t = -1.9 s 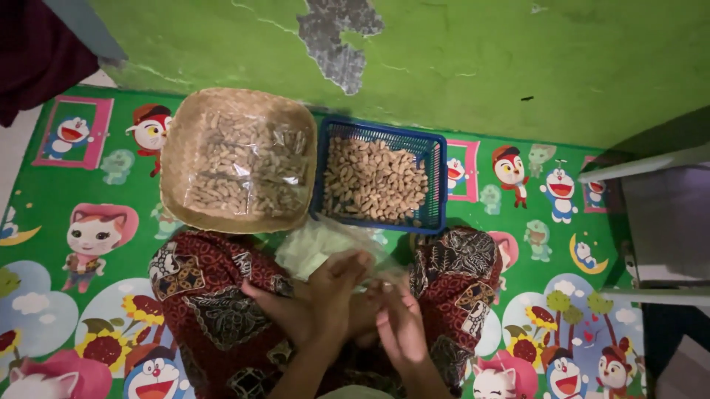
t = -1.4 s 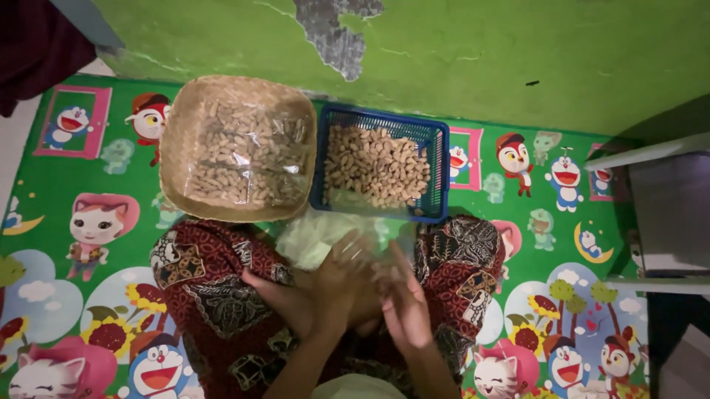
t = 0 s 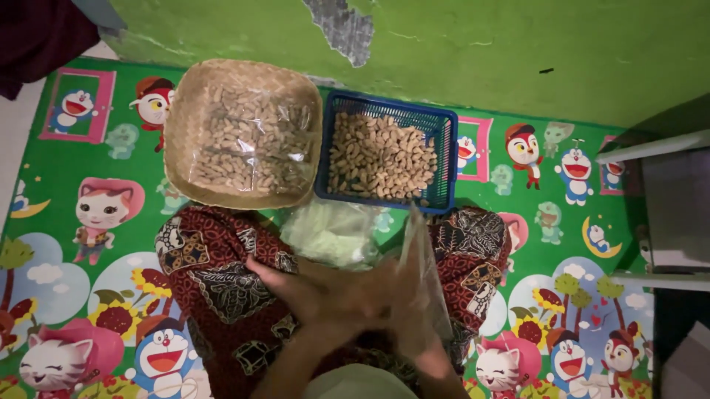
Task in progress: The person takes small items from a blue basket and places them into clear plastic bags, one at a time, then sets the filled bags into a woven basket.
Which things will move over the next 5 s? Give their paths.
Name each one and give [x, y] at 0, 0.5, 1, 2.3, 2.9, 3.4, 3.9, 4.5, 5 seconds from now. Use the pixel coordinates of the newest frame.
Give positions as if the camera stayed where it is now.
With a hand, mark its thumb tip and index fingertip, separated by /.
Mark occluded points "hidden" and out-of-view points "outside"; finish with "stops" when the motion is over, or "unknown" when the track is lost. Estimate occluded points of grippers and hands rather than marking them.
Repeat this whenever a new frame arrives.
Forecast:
clear plastic bag: [419, 277] [355, 274] [333, 251] [347, 238] [330, 247] [330, 251] [336, 247] [334, 259] [331, 261]
left hand: [354, 309]/[379, 267] [266, 258]/[311, 214] [296, 220]/[315, 212] [309, 199]/[334, 194] [292, 217]/[320, 208] [295, 223]/[323, 212] [298, 216]/[324, 208] [294, 219]/[321, 205] [289, 227]/[323, 204]
right hand: [386, 266]/[405, 215] [342, 275]/[333, 239] [397, 214]/[391, 205] [373, 233]/[379, 216] [328, 170]/[328, 170] [345, 182]/[342, 173] [355, 255]/[361, 234] [381, 196]/[388, 184] [383, 187]/[375, 174]

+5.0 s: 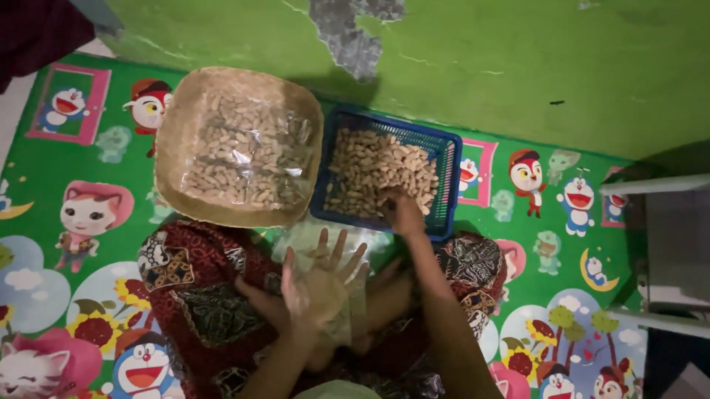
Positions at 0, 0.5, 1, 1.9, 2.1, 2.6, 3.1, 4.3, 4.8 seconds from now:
clear plastic bag: [331, 290] [343, 289] [344, 286] [352, 294] [349, 298] [357, 298] [351, 297] [356, 306] [354, 285]
left hand: [290, 253]/[326, 231] [301, 249]/[342, 231] [304, 252]/[337, 239] [313, 252]/[350, 235] [312, 254]/[347, 239] [314, 255]/[356, 243] [304, 261]/[346, 240] [311, 251]/[367, 229] [312, 248]/[349, 237]
right hand: [387, 209]/[380, 195] [406, 239]/[409, 232] [413, 255]/[418, 232] [392, 209]/[392, 202] [395, 202]/[396, 197] [388, 347]/[383, 323] [420, 206]/[423, 196] [405, 204]/[402, 194] [410, 268]/[416, 261]

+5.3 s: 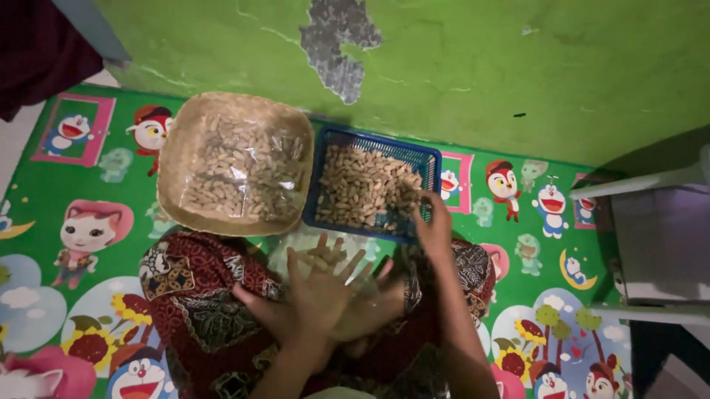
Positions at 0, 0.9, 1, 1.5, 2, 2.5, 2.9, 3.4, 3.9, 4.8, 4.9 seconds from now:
clear plastic bag: [335, 285] [334, 291] [334, 294] [334, 290] [328, 288] [323, 292] [323, 286] [318, 283] [332, 279] [343, 300] [340, 300]
left hand: [264, 280]/[311, 243] [288, 259]/[324, 240] [286, 259]/[322, 241] [289, 258]/[327, 239] [259, 273]/[277, 254] [273, 255]/[316, 232] [277, 253]/[318, 233] [266, 252]/[307, 231] [281, 242]/[323, 231] [310, 255]/[354, 232] [314, 262]/[346, 240]
right hand: [413, 207]/[412, 198] [369, 208]/[369, 191] [373, 209]/[373, 198] [379, 214]/[385, 216] [352, 316]/[345, 292] [394, 221]/[397, 219] [351, 222]/[349, 196] [354, 203]/[353, 197] [391, 219]/[387, 221] [442, 212]/[434, 204] [425, 210]/[416, 204]

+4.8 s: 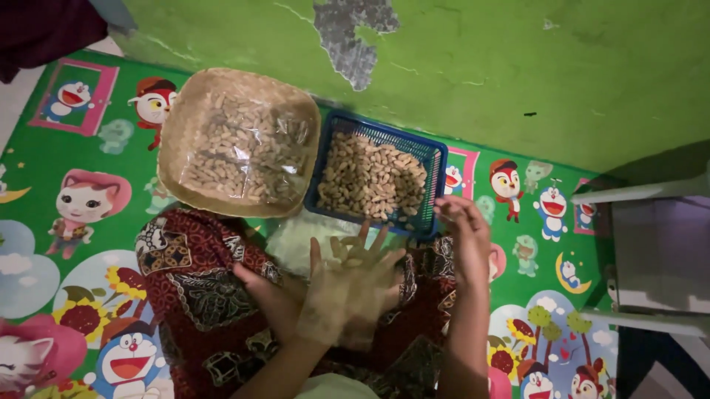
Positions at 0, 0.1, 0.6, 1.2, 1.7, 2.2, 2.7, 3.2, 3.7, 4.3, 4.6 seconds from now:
clear plastic bag: [349, 288] [346, 288] [353, 293] [355, 296] [354, 297] [352, 274] [344, 262] [332, 255] [327, 245] [328, 245] [334, 253]
left hand: [318, 242]/[364, 221] [320, 248]/[354, 228] [309, 235]/[371, 227] [310, 237]/[376, 229] [314, 236]/[376, 228] [282, 251]/[305, 238] [302, 228]/[332, 216] [284, 223]/[311, 210] [281, 212]/[305, 204] [285, 219]/[311, 208] [292, 223]/[318, 211]
right hand: [454, 205]/[446, 197] [435, 202]/[427, 195] [376, 215]/[380, 207] [385, 209]/[384, 202] [385, 208]/[384, 202] [394, 203]/[394, 191] [387, 271]/[384, 259] [418, 164]/[419, 158] [385, 188]/[390, 181] [394, 243]/[394, 233] [402, 230]/[407, 216]

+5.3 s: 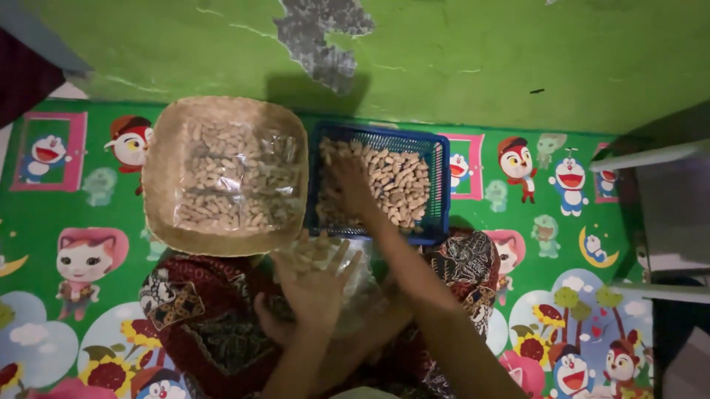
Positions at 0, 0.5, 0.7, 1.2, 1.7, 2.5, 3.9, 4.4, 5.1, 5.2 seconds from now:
clear plastic bag: [327, 275] [322, 274] [322, 279] [320, 281] [326, 288] [327, 288] [328, 290] [333, 287] [331, 291] [330, 297]
left hand: [274, 256]/[305, 234] [264, 250]/[294, 230] [262, 252]/[292, 232] [260, 259]/[289, 237] [275, 268]/[299, 243] [275, 264]/[300, 245] [288, 269]/[320, 250] [289, 269]/[322, 250] [277, 286]/[297, 261] [291, 277]/[312, 253]
right hand: [328, 186]/[326, 169] [352, 205]/[353, 180] [353, 201]/[355, 183] [364, 194]/[358, 191] [350, 186]/[353, 174] [413, 237]/[418, 225] [324, 171]/[331, 168] [354, 201]/[357, 191] [383, 325]/[372, 304] [401, 284]/[398, 264]

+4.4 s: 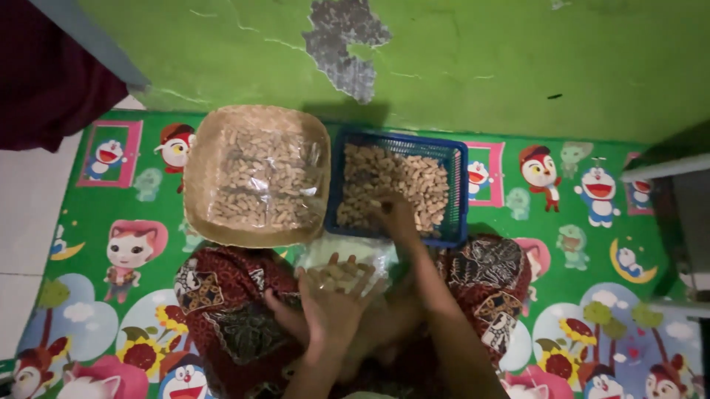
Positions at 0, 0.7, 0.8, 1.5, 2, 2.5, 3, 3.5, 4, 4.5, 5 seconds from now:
clear plastic bag: [342, 290] [344, 298] [341, 302] [342, 300] [347, 299] [349, 300] [350, 301] [353, 296] [327, 291] [328, 285] [328, 291]
left hand: [300, 270]/[334, 255] [292, 289]/[313, 267] [303, 280]/[326, 258] [299, 274]/[334, 254] [306, 272]/[340, 256] [307, 273]/[341, 258] [309, 275]/[344, 259] [321, 309]/[318, 272] [273, 272]/[314, 253] [281, 265]/[322, 249] [282, 269]/[320, 252]
right hand: [370, 211]/[374, 202] [384, 326]/[373, 304] [405, 289]/[403, 268] [412, 225]/[411, 198] [412, 225]/[413, 213] [411, 224]/[411, 216] [405, 221]/[406, 215] [388, 305]/[378, 279] [429, 176]/[431, 173] [410, 206]/[411, 191] [416, 200]/[416, 189]

